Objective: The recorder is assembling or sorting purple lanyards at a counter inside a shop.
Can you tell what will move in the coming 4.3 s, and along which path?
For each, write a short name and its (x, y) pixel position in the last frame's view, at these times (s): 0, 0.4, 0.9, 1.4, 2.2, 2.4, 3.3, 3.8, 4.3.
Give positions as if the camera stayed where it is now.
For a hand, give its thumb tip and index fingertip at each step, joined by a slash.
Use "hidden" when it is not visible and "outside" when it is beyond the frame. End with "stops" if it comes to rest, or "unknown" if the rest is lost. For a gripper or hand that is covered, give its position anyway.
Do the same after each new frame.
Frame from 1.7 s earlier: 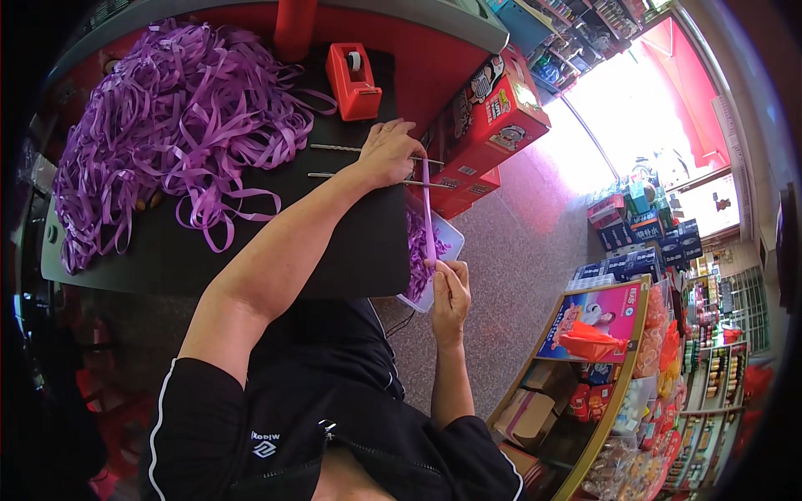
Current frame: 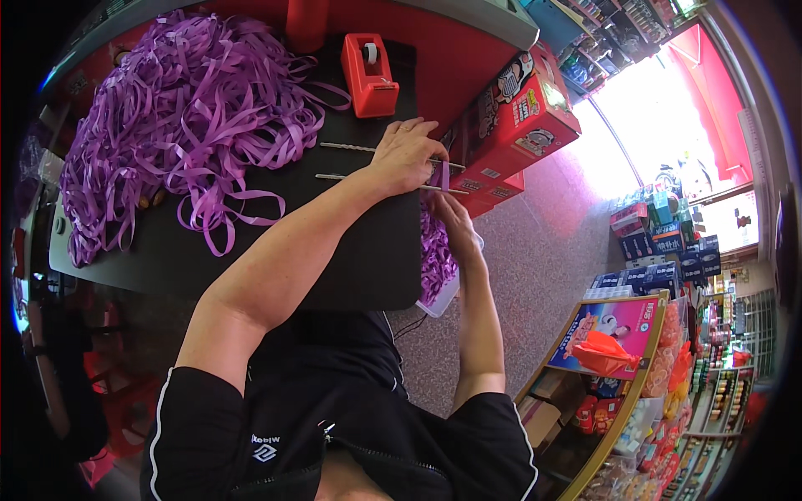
purple ribbon strip: (445, 177) (443, 179) (448, 178) (445, 180) (444, 177) (444, 176) (442, 179) (440, 180) (443, 198)
small piece of clear tape: hidden hidden hidden hidden hidden hidden (405, 85) (425, 107) (469, 158)
left hand: (425, 163)/(444, 156) (423, 163)/(442, 154) (447, 171)/(448, 183) (434, 143)/(439, 154) (436, 141)/(470, 152) (420, 135)/(451, 154) (427, 137)/(471, 141) (424, 134)/(459, 137) (456, 176)/(462, 169)
right hand: (439, 196)/(428, 195) (446, 208)/(435, 201) (469, 177)/(444, 200) (495, 173)/(478, 180) (398, 61)/(406, 73) (416, 68)/(423, 79) (407, 91)/(407, 104) (434, 103)/(429, 119) (485, 164)/(467, 168)

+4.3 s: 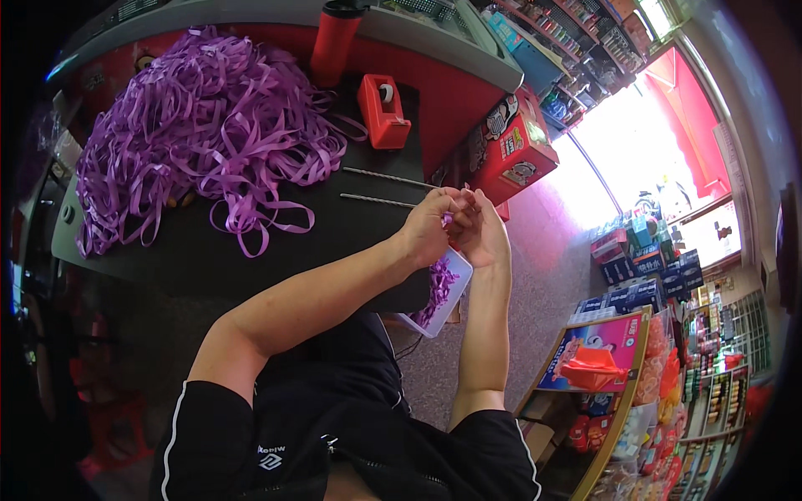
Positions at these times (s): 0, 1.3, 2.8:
left hand: (457, 201)/(461, 195) (455, 198)/(453, 195) (442, 186)/(449, 185)
right hand: (479, 191)/(465, 195) (599, 335)/(599, 318) (451, 198)/(447, 203)

